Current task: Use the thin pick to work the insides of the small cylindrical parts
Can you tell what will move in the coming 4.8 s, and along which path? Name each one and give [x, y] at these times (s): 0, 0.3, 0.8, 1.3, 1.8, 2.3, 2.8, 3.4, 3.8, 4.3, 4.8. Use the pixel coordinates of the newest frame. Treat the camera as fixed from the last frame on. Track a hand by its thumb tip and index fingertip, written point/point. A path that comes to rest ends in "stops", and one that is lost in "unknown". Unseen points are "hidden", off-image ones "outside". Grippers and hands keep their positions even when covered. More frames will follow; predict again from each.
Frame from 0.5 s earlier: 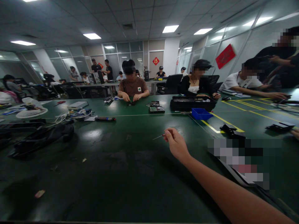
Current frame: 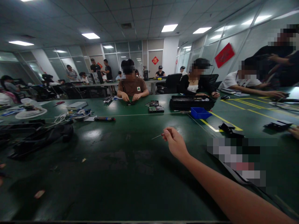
black cylinder with silver rim: hidden hidden [114, 138] [147, 140] [146, 141] [145, 139] [144, 139] [145, 140] stops
right hand: [165, 130]/[163, 132] [165, 130]/[162, 132] [163, 133]/[161, 132] [169, 130]/[166, 132] [165, 133]/[163, 132] [163, 132]/[163, 135] [163, 133]/[163, 135] [160, 135]/[163, 138] [163, 134]/[160, 135] [163, 133]/[162, 133] [167, 129]/[165, 132]

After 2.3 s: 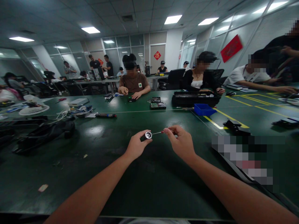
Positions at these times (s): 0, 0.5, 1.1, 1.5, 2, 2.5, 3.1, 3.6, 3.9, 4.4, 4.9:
left hand: [150, 140]/[151, 131] [150, 139]/[149, 130] [150, 141]/[151, 132] [151, 142]/[152, 133] [150, 141]/[152, 132] [151, 141]/[152, 132] [151, 140]/[152, 132] [151, 141]/[152, 133] [150, 141]/[152, 133] [149, 136]/[148, 129] [163, 150]/[164, 145]
right hand: [165, 129]/[165, 132] [165, 129]/[165, 132] [162, 132]/[165, 135] [165, 130]/[162, 132] [165, 129]/[164, 129] [169, 125]/[167, 129] [166, 129]/[164, 130] [167, 130]/[165, 131] [168, 129]/[167, 130] [171, 127]/[169, 128] [171, 127]/[168, 128]

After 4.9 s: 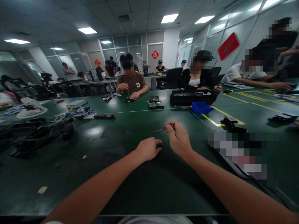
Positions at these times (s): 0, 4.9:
left hand: [161, 148]/[162, 144] [48, 141]/[51, 131]

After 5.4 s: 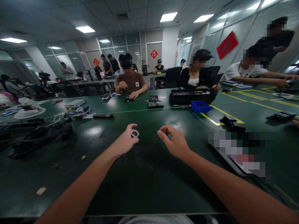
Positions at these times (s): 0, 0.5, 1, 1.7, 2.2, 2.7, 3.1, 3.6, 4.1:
thin metal pick with red handle: [158, 138] [159, 133] [157, 134] [158, 135] [161, 131] stops
black cylinder with silver rim: [134, 134] [145, 138] stops
left hand: [137, 138]/[137, 127] [148, 143]/[150, 134] stops
right hand: [159, 132]/[159, 134] [164, 130]/[161, 128] [159, 132]/[161, 134] [161, 132]/[158, 132] [165, 124]/[164, 128] [166, 124]/[164, 127] [165, 125]/[163, 129] stops

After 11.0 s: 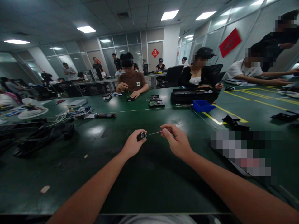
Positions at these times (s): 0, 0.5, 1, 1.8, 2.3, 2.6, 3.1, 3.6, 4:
right hand: [164, 130]/[160, 129] [162, 131]/[159, 130] [161, 133]/[159, 133] [161, 130]/[160, 130] [168, 124]/[166, 127] [165, 127]/[163, 129] stops

